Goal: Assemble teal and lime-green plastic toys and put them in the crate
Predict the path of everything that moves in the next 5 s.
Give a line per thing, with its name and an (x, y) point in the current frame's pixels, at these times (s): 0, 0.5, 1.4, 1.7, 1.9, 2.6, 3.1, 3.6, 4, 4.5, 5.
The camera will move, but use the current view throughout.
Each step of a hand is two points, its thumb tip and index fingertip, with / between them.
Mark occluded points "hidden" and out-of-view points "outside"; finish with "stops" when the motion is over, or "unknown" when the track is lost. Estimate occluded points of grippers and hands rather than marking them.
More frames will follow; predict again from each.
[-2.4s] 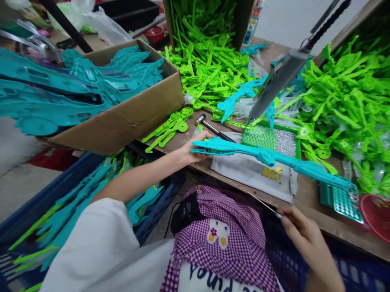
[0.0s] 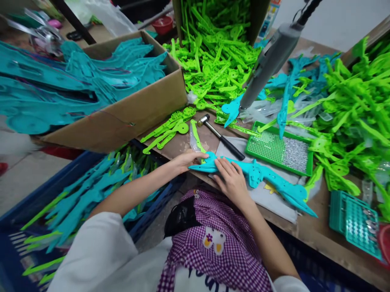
grey electric screwdriver: (269, 65) (271, 74) (312, 116) (309, 116) (316, 117) (309, 112) (308, 113) (333, 112) (242, 123) (233, 124) (262, 118)
right hand: (217, 175)/(213, 160) (265, 91)/(263, 79) (304, 115)/(290, 116) (300, 116)/(288, 118) (311, 115)/(296, 115) (302, 112)/(289, 113) (302, 113)/(289, 114) (330, 112)/(307, 112) (226, 135)/(217, 133) (217, 136)/(213, 140) unknown

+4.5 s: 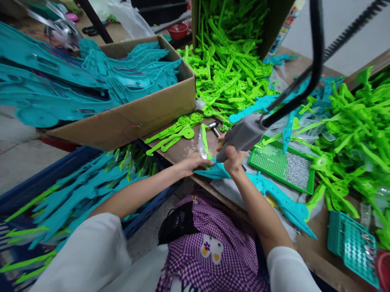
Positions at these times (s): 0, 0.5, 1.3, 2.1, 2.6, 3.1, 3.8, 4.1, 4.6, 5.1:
grey electric screwdriver: (242, 136) (272, 133) (315, 129) (343, 134) (280, 157) (235, 154) (238, 150) (329, 132) (315, 129) (337, 130)
left hand: (216, 164)/(212, 159) (215, 162)/(213, 159) (211, 158)/(204, 153) (204, 174)/(206, 171) (206, 173)/(205, 168) (205, 171)/(203, 170) (204, 170)/(202, 169) (204, 170)/(202, 168) (203, 169)/(193, 170) (203, 169)/(193, 170)

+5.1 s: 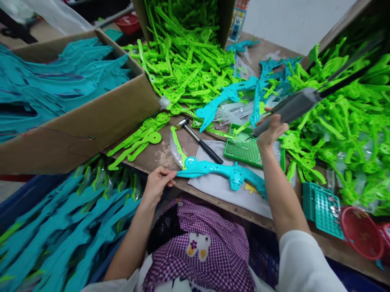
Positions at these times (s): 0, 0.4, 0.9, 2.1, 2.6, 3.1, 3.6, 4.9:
grey electric screwdriver: (288, 111) (241, 145) (222, 145) (266, 112) (292, 131) (263, 145) (237, 150) (273, 111)
right hand: (281, 115)/(264, 113) (228, 159)/(215, 145) (208, 159)/(204, 154) (256, 116)/(247, 117) (276, 140)/(254, 129) (253, 154)/(231, 144) (222, 163)/(216, 157) (265, 116)/(254, 117)

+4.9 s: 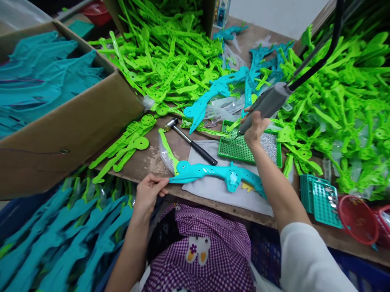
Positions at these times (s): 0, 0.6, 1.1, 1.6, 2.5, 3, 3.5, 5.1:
grey electric screwdriver: (266, 105) (312, 106) (322, 161) (363, 186) (356, 184) (370, 185) (276, 102) outside
right hand: (257, 112)/(246, 113) (295, 123)/(266, 118) (306, 178)/(272, 155) (341, 201)/(304, 171) (333, 188)/(314, 174) (358, 196)/(322, 174) (271, 110)/(257, 111) (379, 233)/(335, 200)

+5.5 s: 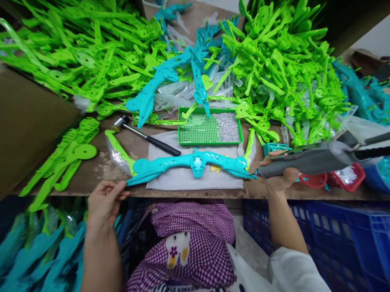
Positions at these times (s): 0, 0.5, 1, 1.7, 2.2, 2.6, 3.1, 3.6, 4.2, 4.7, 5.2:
teal and lime-green toy bow: (197, 162) (198, 164) (198, 161) (192, 166) (187, 173) (187, 176) (188, 170) (189, 169) (190, 173) (188, 175) (195, 160)
grey electric screwdriver: (305, 161) (294, 167) (314, 165) (175, 108) (97, 23) stops
left hand: (130, 184)/(116, 186) (131, 184)/(111, 190) (130, 184)/(116, 184) (122, 185)/(124, 189) (93, 195)/(108, 190) (98, 182)/(120, 177) (92, 193)/(116, 184) (88, 194)/(116, 188) (85, 182)/(103, 181) (73, 176)/(94, 175) unknown
right hand: (293, 171)/(273, 153) (283, 178)/(267, 157) (294, 173)/(270, 147) (169, 127)/(177, 130) (144, 187)/(142, 200) (146, 189)/(145, 200) (149, 187)/(159, 199) (149, 187)/(160, 199) (248, 165)/(246, 162) (256, 142)/(255, 146) (277, 134)/(273, 141)

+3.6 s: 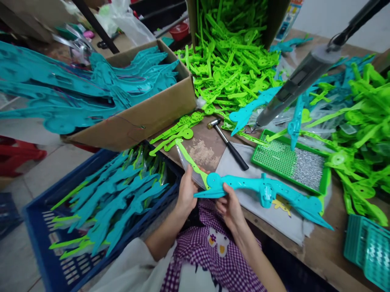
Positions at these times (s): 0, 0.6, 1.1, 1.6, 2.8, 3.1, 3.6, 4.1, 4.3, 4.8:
teal and lime-green toy bow: (266, 189) (254, 189) (256, 191) (260, 180) (281, 178) (282, 182) (299, 178) (276, 175) (262, 178) (257, 176)
left hand: (192, 163)/(200, 168) (186, 152)/(193, 157) (183, 145)/(194, 151) unknown
right hand: (224, 181)/(222, 195) (337, 226)/(327, 218) (355, 205)/(347, 208) outside/(389, 220) outside outside outside outside outside outside/(379, 243)

